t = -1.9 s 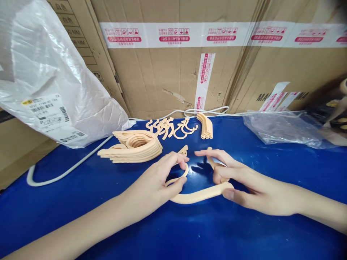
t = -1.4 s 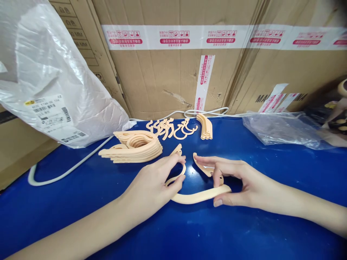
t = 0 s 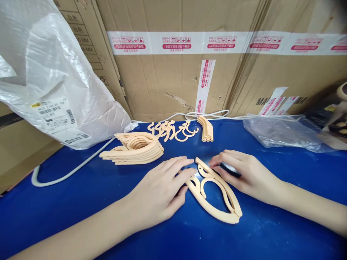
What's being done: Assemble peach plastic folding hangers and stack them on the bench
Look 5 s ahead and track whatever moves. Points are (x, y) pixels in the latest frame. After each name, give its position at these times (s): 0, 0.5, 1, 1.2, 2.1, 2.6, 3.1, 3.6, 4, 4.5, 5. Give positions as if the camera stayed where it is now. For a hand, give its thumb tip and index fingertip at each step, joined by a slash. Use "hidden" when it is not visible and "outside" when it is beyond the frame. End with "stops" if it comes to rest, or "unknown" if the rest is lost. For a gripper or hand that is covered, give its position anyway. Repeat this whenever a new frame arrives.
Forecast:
left hand: (183, 187)/(197, 174) (197, 210)/(201, 176) (62, 127)/(86, 123) (87, 137)/(107, 135) (98, 127)/(125, 131) (99, 126)/(124, 132) (107, 142)/(118, 134) (119, 169)/(120, 132) (118, 168)/(122, 129) (122, 166)/(123, 129) (119, 165)/(118, 127)
right hand: (218, 170)/(211, 169) (216, 185)/(202, 171) (207, 172)/(195, 159) (187, 165)/(179, 149) (160, 155)/(164, 148) (160, 156)/(166, 151) (159, 155)/(163, 150) stops

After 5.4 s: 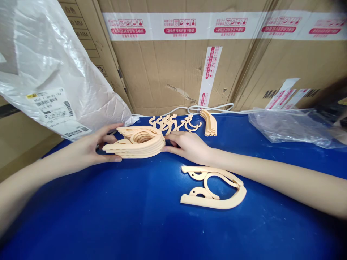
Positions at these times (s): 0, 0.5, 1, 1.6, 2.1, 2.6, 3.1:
left hand: (122, 159)/(123, 126) (122, 156)/(118, 120) (120, 144)/(124, 125) (109, 141)/(116, 128) (123, 152)/(126, 146) (122, 158)/(121, 148) (124, 158)/(124, 149)

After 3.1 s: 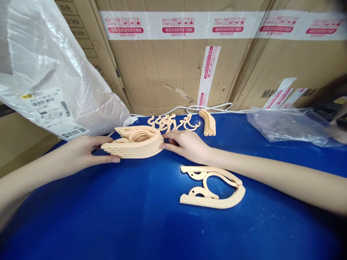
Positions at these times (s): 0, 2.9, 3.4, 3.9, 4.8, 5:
peach folding hanger: (213, 187) (213, 187) (213, 187) (215, 188) (197, 203) (194, 204)
right hand: (160, 147)/(164, 144) (159, 150)/(162, 146) (172, 155)/(170, 145) (227, 183)/(218, 173) (221, 179)/(210, 171) (223, 165)/(214, 160)

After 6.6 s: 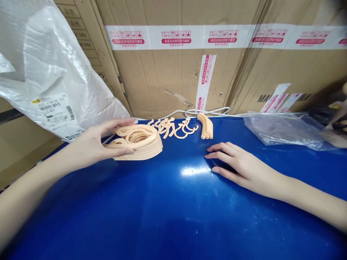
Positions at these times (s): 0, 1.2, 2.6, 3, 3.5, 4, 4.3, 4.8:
left hand: (132, 150)/(133, 122) (138, 150)/(138, 124) (122, 132)/(127, 128) (119, 130)/(121, 122) unknown

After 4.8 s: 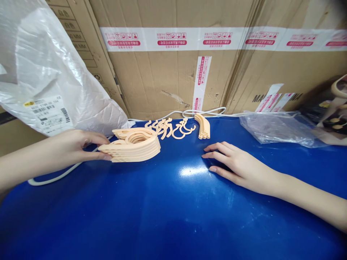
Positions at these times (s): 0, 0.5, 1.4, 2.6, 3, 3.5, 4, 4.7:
curved peach hanger arm: hidden hidden (211, 129) (224, 128) (212, 152) (193, 184) (202, 191) (197, 184)
curved peach hanger arm: hidden hidden (209, 126) (222, 125) (209, 146) (205, 154) (200, 162) (197, 178)
left hand: (117, 157)/(114, 155) (152, 165)/(159, 128) (182, 196)/(195, 178) (179, 193)/(192, 177) (177, 185)/(188, 167) (171, 175)/(183, 166) (177, 184)/(185, 186) (182, 191)/(186, 179)
right hand: (212, 169)/(203, 159) (212, 128)/(211, 127) (201, 123)/(208, 117) (216, 122)/(218, 118) (212, 145)/(208, 137) (205, 157)/(204, 154) (207, 165)/(192, 160) (204, 189)/(196, 180)

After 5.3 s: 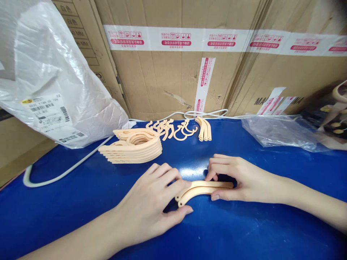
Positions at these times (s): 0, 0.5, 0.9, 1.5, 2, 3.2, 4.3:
peach hanger hook: (180, 134) (179, 135) (175, 141) (175, 168) stops
small peach hanger clips: hidden hidden (167, 130) (167, 130) (167, 130) (167, 129) (207, 152)
left hand: (190, 206)/(192, 190) (190, 208)/(191, 190) (189, 210)/(186, 194) stops
right hand: (212, 201)/(212, 187) (186, 144)/(184, 141) (181, 144)/(183, 146) (186, 175)/(186, 177) (172, 140)/(178, 133) (163, 131)/(172, 135) (216, 158)/(224, 164)

